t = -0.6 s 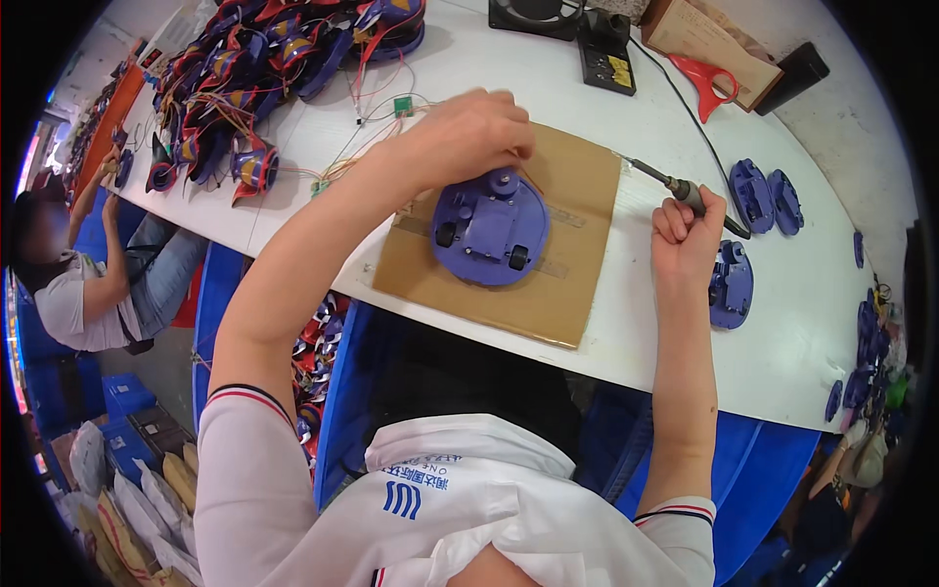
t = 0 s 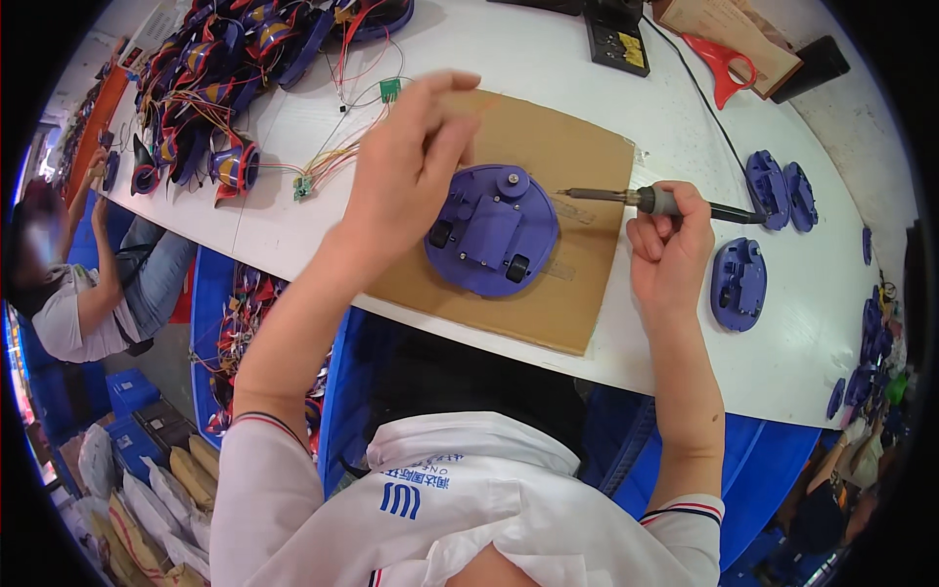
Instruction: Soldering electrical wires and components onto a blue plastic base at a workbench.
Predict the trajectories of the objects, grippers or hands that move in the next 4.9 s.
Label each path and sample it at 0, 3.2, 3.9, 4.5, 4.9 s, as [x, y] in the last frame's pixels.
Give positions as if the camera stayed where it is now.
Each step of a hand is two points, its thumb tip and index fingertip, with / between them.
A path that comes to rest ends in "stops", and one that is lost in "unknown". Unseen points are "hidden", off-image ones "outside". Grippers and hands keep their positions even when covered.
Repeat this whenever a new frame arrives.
soldering iron with grey grip: [656, 201] [629, 203] [630, 200] [644, 197] [654, 197]
left hand: [468, 135]/[481, 119] [487, 226]/[487, 226] [485, 223]/[483, 220] [403, 92]/[422, 76] outside
right hand: [681, 186]/[662, 186] [650, 186]/[634, 193] [656, 184]/[632, 185] [665, 183]/[645, 182] [676, 182]/[656, 181]

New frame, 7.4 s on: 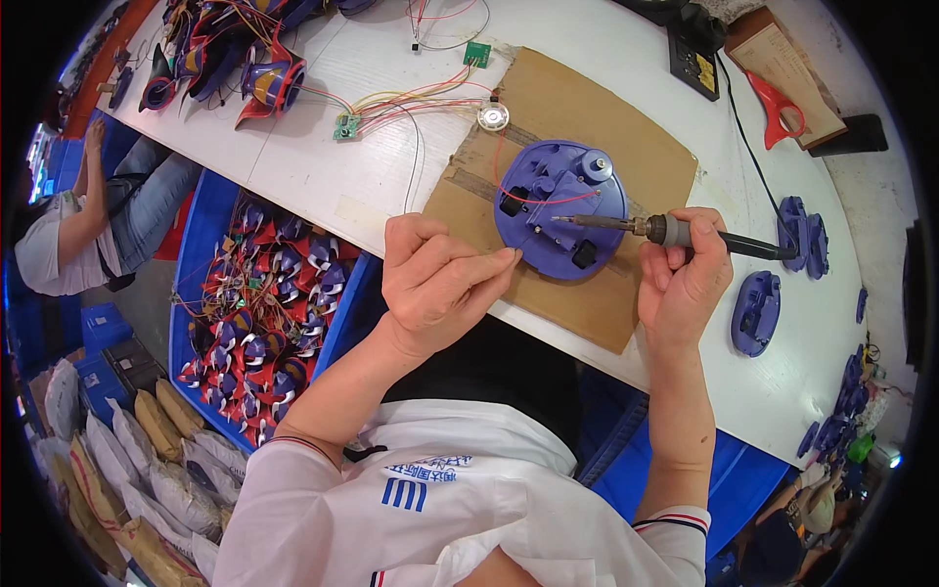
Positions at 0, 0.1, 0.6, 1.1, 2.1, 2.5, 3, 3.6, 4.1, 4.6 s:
soldering iron with grey grip: [669, 230] [677, 230] [731, 217] [735, 220] [753, 217] [799, 174] [815, 209] [750, 205] [742, 197] [743, 204]
round blue plastic base: [560, 210] [560, 210] [560, 210] [444, 104] [313, 49] stops
round blue plastic base: [756, 313] [756, 313] [756, 313] [756, 313] [756, 313] [756, 313] [695, 285] [579, 210] stops
purple and red toy shell with wiring: [271, 82] [271, 82] [271, 82] [271, 82] [286, 36] stops
purple and red toy shell with wiring: hidden hidden hidden hidden hidden hidden hidden hidden [238, 331] [109, 329]
right hand: [703, 215]/[679, 216] [709, 216]/[684, 214] [758, 215]/[740, 207] [758, 219]/[744, 215] [774, 213]/[760, 206] [814, 179]/[805, 182] [827, 207]/[817, 218] [758, 209]/[753, 223] [726, 190]/[723, 202] [746, 198]/[736, 203]

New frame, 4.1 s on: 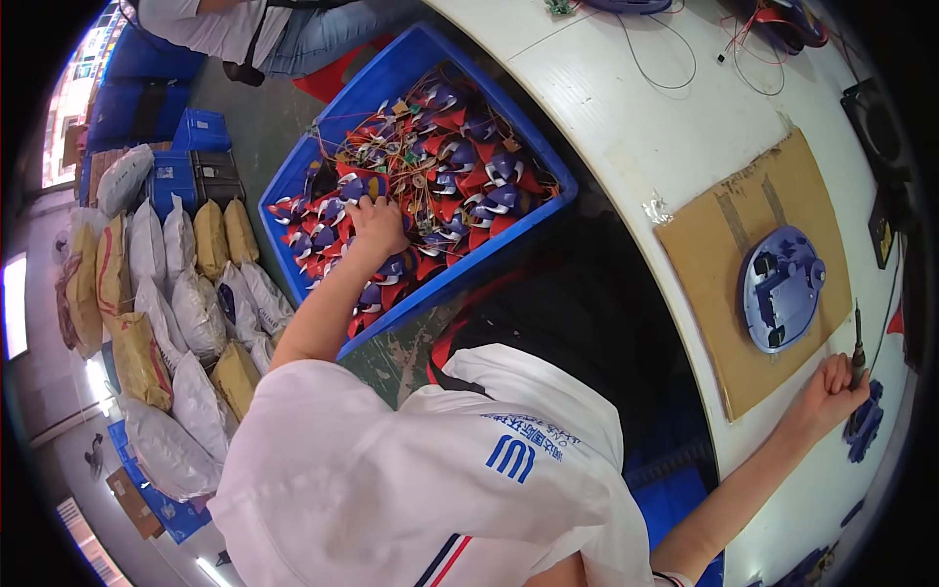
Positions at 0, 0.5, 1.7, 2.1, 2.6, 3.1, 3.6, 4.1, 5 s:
soldering iron with grey grip: [858, 360] [854, 365] [856, 372] [854, 372] [840, 369] [819, 355] [818, 355] [818, 355] [825, 358]
purple and red toy shell with wiring: [367, 191] [264, 103] [633, 25] stops
left hand: [401, 237]/[387, 211] [232, 105]/[320, 26] [816, 170]/[808, 138] [826, 182]/[813, 168] [833, 73]/[833, 86] [729, 282]/[739, 285] [732, 284]/[741, 290] [735, 284]/[744, 290] [739, 290]/[744, 294]
right hand: [853, 346]/[846, 354] [858, 362]/[851, 360] [864, 380]/[858, 375] [862, 379]/[857, 373] [855, 372]/[849, 364] [840, 355]/[830, 348] unknown

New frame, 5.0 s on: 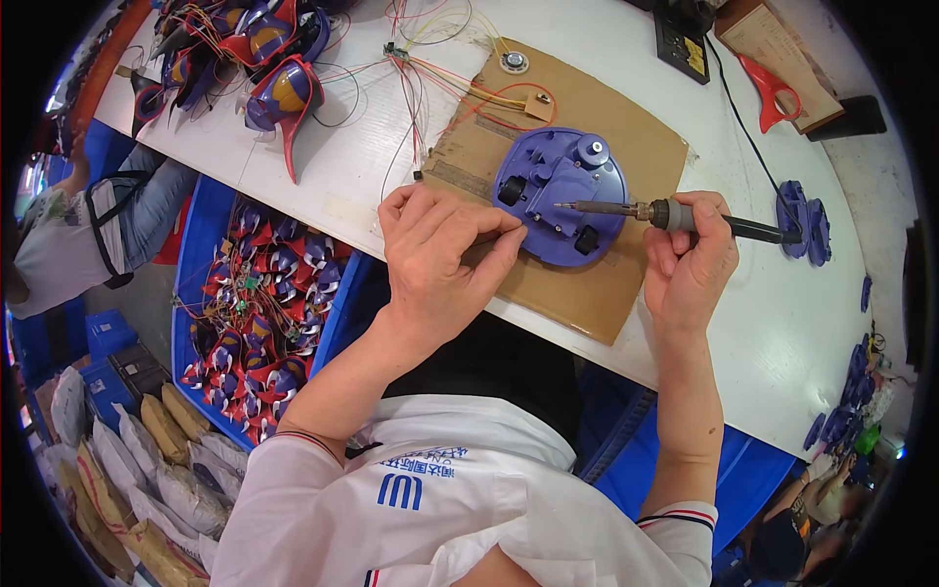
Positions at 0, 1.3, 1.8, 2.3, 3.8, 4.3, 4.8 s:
soldering iron with grey grip: [673, 216] [707, 202] [695, 204] hidden [692, 203] [696, 203] [699, 205]
left hand: [509, 233]/[508, 234] [508, 123]/[517, 106] [532, 75]/[558, 59] [550, 164]/[560, 155] [559, 183]/[563, 183] stops
right hand: [706, 202]/[682, 199] [728, 195]/[708, 188] [718, 192]/[701, 194] unknown

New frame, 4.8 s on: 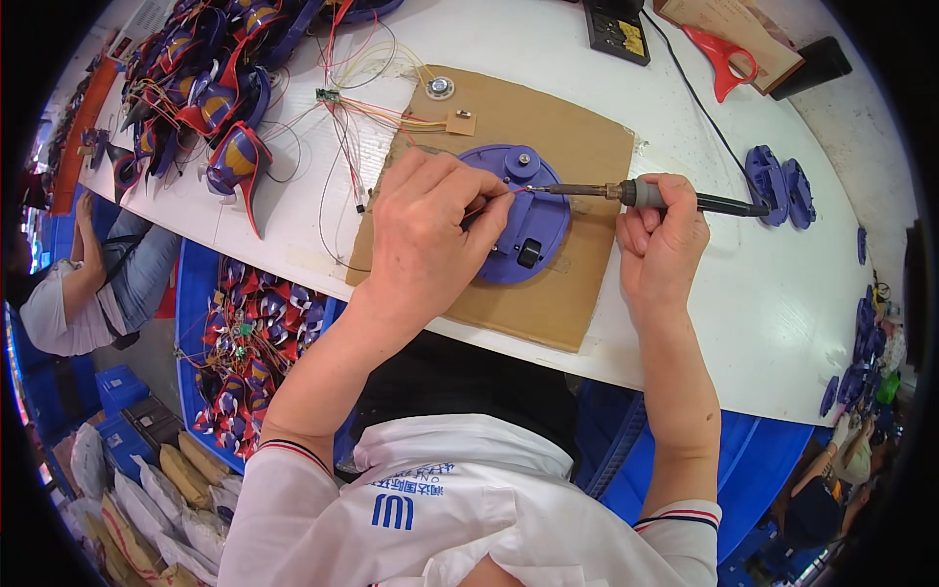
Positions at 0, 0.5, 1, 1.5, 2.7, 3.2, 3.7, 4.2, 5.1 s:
soldering iron with grey grip: [650, 192] [654, 193] [686, 188] [683, 185] [671, 184] [676, 188] [759, 66] [769, 165] [721, 167]
round blue plastic base: [511, 214] [511, 214] [447, 150] [363, 148] [333, 118] [304, 99] [280, 84] stops
round blue plastic base: [766, 185] [766, 185] [766, 185] [766, 185] [766, 185] [766, 185] [773, 189] [687, 251] [519, 212]
purple and red toy shell with wiring: [236, 158] [236, 158] [236, 158] [242, 148] [273, 131] [209, 122] [234, 83] stops
left hand: [492, 199]/[493, 201] [501, 204]/[498, 195] [443, 188]/[420, 110] [245, 156]/[204, 139] [387, 131]/[347, 81] [334, 67]/[310, 28] [741, 252]/[765, 218] [693, 287]/[710, 218] [195, 275]/[199, 272]

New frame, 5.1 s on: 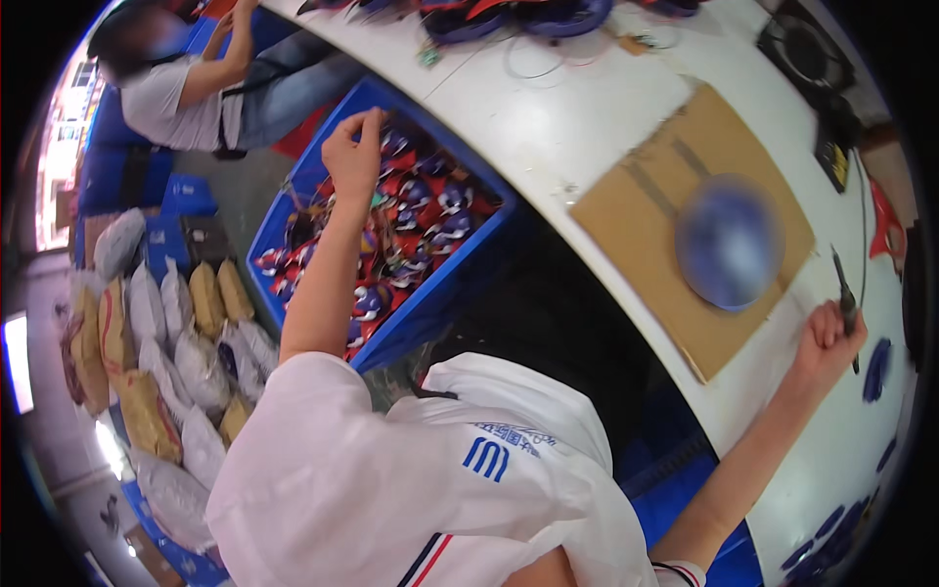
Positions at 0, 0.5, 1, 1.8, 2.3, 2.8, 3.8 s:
soldering iron with grey grip: [848, 308] [843, 301] [842, 321] [853, 321] [851, 323] [844, 313] [810, 292]
purple and red toy shell with wiring: hidden [353, 241] outside [511, 42] stops
left hand: [373, 118]/[376, 118] [362, 251]/[344, 217] outside [630, 90]/[673, 56] [777, 105]/[764, 86] [878, 189]/[879, 204] [725, 230]/[729, 232]
right hand: [853, 311]/[846, 306] [854, 297]/[846, 296] [851, 313]/[844, 309] [861, 324]/[854, 326] [862, 327]/[855, 322] [856, 318]/[849, 312] [829, 293]/[817, 286]

